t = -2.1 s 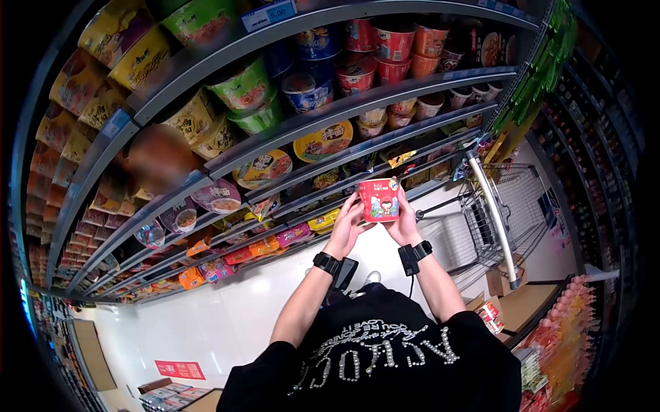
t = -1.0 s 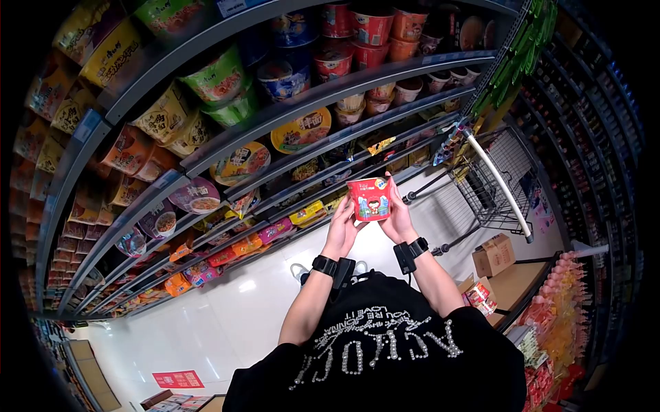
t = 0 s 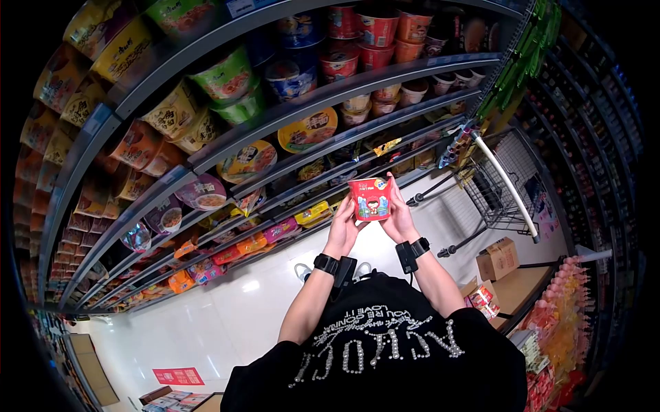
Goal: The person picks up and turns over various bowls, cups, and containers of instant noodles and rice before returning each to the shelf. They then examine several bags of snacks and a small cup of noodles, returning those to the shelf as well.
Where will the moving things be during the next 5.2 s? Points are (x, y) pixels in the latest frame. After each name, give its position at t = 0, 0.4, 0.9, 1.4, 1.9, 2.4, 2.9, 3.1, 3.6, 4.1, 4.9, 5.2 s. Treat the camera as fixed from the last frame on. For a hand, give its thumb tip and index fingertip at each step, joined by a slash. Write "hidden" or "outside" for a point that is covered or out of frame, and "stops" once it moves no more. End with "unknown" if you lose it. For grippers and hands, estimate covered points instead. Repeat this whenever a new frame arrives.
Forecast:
red cartoon noodle cup: (370, 200) (371, 198) (365, 189) (349, 87) (337, 42) stops
yellow noodle cup: (356, 103) (356, 103) (356, 103) (356, 103) (356, 103) (356, 103) (356, 103) (356, 103) (358, 107) (366, 105) (384, 156) (376, 161)
left hand: (350, 200)/(354, 188) (351, 200)/(355, 188) (351, 189)/(356, 182) (338, 84)/(333, 77) (340, 52)/(320, 33) (337, 84)/(341, 76) (321, 169)/(327, 166) (331, 146)/(336, 141) (355, 105)/(354, 100) (367, 116)/(347, 99) (364, 160)/(363, 158) (355, 161)/(362, 156)
right hand: (396, 185)/(388, 171) (395, 185)/(388, 171) (383, 175)/(379, 164) (353, 85)/(366, 64) (344, 48)/(358, 29) (369, 56)/(369, 51) (359, 163)/(356, 158) (371, 137)/(371, 130) (365, 105)/(363, 97) (375, 113)/(371, 90) (398, 139)/(382, 143) (392, 146)/(381, 146)

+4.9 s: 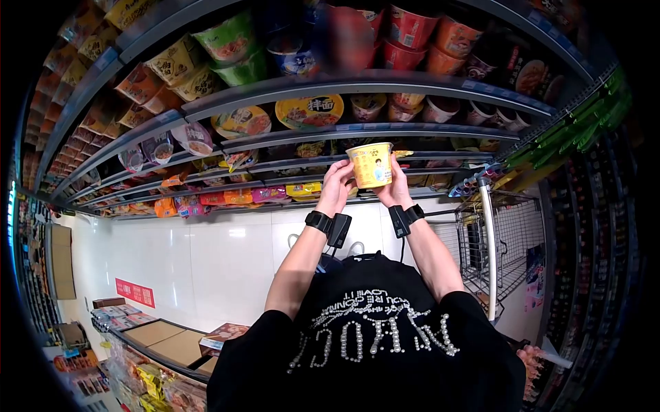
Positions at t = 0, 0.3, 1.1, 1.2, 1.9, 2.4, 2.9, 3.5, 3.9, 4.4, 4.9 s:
yellow noodle cup: (371, 165) (361, 167) (361, 172) (361, 172) (368, 172) (375, 118) (373, 100) stops
orange noodle cup: (457, 36) (457, 36) (457, 36) (457, 36) (457, 36) (457, 36) (457, 36) (457, 36) (457, 36) (459, 36) (489, 54)
left hand: (347, 162)/(348, 159) (336, 159)/(349, 157) (342, 166)/(349, 158) (342, 166)/(348, 159) (349, 183)/(347, 160) (357, 122)/(353, 102) (361, 105)/(354, 89) (357, 116)/(354, 106) (399, 136)/(401, 132) (460, 52)/(441, 27) (476, 63)/(473, 43)
right hand: (394, 153)/(377, 150) (385, 158)/(375, 153) (382, 164)/(376, 155) (383, 164)/(376, 155) (389, 171)/(384, 157) (385, 133)/(395, 103) (380, 103)/(388, 88) (397, 112)/(398, 101) (436, 134)/(433, 127) (470, 41)/(486, 32) (491, 49)/(518, 52)

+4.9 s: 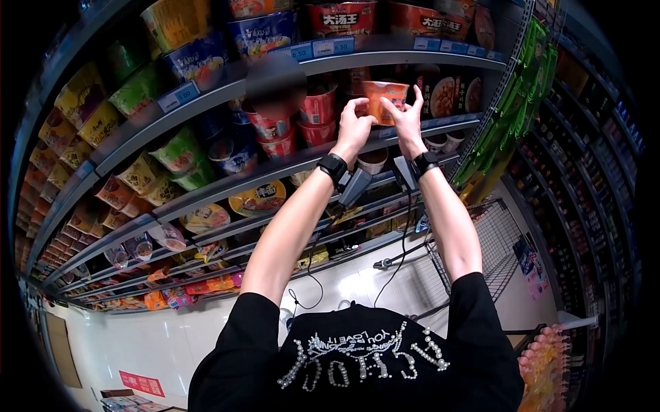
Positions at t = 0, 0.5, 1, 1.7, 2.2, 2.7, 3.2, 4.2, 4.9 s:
orange noodle cup: (385, 103) (365, 210) (346, 234) (344, 229) (346, 233) (351, 226) (381, 153) (357, 94) (357, 94)
left hand: (373, 117)/(368, 100) (338, 204)/(344, 198) (325, 230)/(333, 225) (324, 225)/(333, 222) (325, 229)/(333, 224) (334, 222)/(335, 212) (365, 143)/(362, 137) (363, 121)/(349, 102) (340, 245)/(345, 239)
right hand: (383, 99)/(413, 86) (385, 204)/(367, 198) (364, 224)/(338, 222) (362, 221)/(338, 219) (364, 223)/(340, 220) (365, 223)/(361, 211) (380, 155)/(408, 129) (366, 102)/(375, 89) (381, 235)/(379, 229)

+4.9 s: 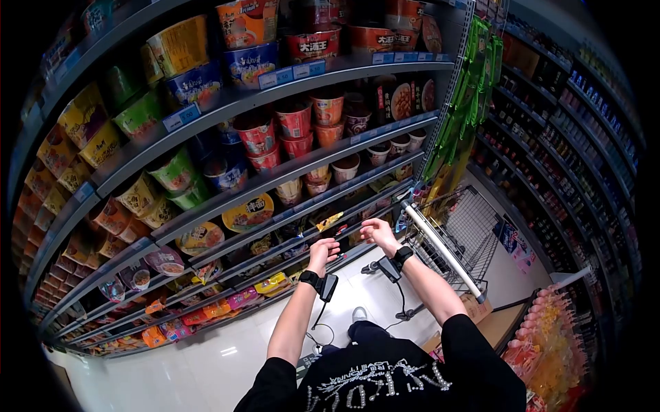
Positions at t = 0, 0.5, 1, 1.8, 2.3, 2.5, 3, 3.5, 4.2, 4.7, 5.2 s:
black chicken rice box: (396, 101) (396, 101) (396, 102) (405, 97) (404, 155) (392, 206) (372, 273) (369, 282) (372, 280) (373, 277) (391, 229)
left hand: (331, 242)/(334, 237) (365, 177)/(365, 172) (391, 122)/(371, 115) (402, 112)/(388, 99) (396, 161)/(386, 156) (370, 214)/(367, 214) (345, 288)/(346, 281) (339, 298)/(346, 289) (342, 296)/(347, 288) (344, 292)/(349, 285) (375, 234)/(375, 228)
right hand: (366, 226)/(363, 222) (400, 155)/(398, 150) (409, 113)/(414, 106) (412, 102)/(415, 98) (420, 153)/(421, 150) (409, 198)/(410, 195) (392, 246)/(385, 248) (390, 256)/(379, 258) (393, 256)/(383, 257) (392, 253)/(384, 256) (409, 218)/(404, 213)

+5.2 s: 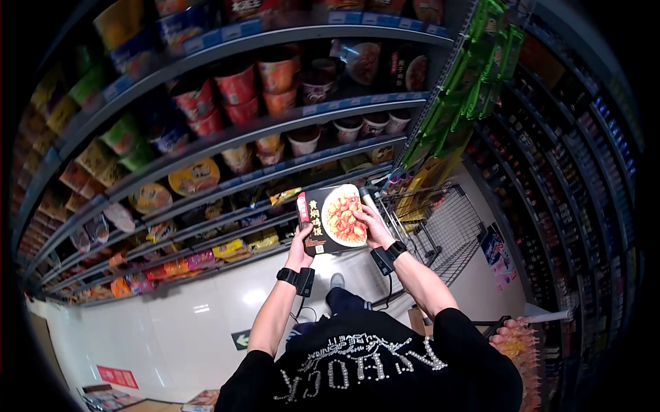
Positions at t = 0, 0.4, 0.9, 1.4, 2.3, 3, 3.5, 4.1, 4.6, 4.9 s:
black chicken rice box: (333, 218) (380, 119) (376, 72) (373, 70) stops
left hand: (310, 222)/(314, 215) (354, 117)/(360, 113) (356, 76)/(353, 70) (350, 77)/(341, 69) (349, 85)/(335, 75) (352, 89)/(347, 91) (347, 142)/(351, 137) (319, 169)/(320, 162) (341, 140)/(341, 145) (342, 138)/(342, 142)
right hand: (356, 210)/(354, 203) (403, 117)/(395, 118) (392, 70)/(394, 62) (393, 76)/(392, 61) (391, 82)/(387, 72) (395, 86)/(394, 78) (375, 138)/(372, 129) (340, 170)/(340, 160) (357, 136)/(363, 135) (354, 134)/(358, 135)

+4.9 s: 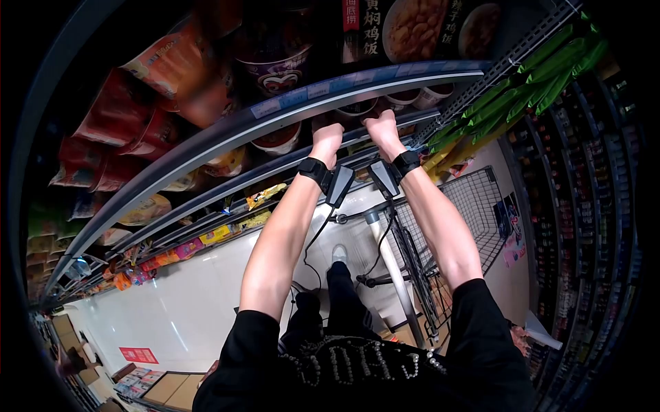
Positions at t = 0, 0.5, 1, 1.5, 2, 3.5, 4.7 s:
dark noodle cup with white rim: (355, 110) (351, 140) (314, 274) (300, 318) (288, 323) (296, 299) (358, 116)
left hand: (342, 123)/(341, 126) (347, 174)/(318, 136) (294, 289)/(288, 267) (277, 336)/(279, 313) (264, 325)/(271, 312) (273, 304)/(279, 287) (350, 121)/(344, 119)
right hand: (362, 116)/(369, 114) (366, 172)/(376, 140) (331, 292)/(343, 255) (324, 308)/(299, 301) (310, 315)/(291, 308) (321, 285)/(312, 278) (359, 123)/(362, 111)

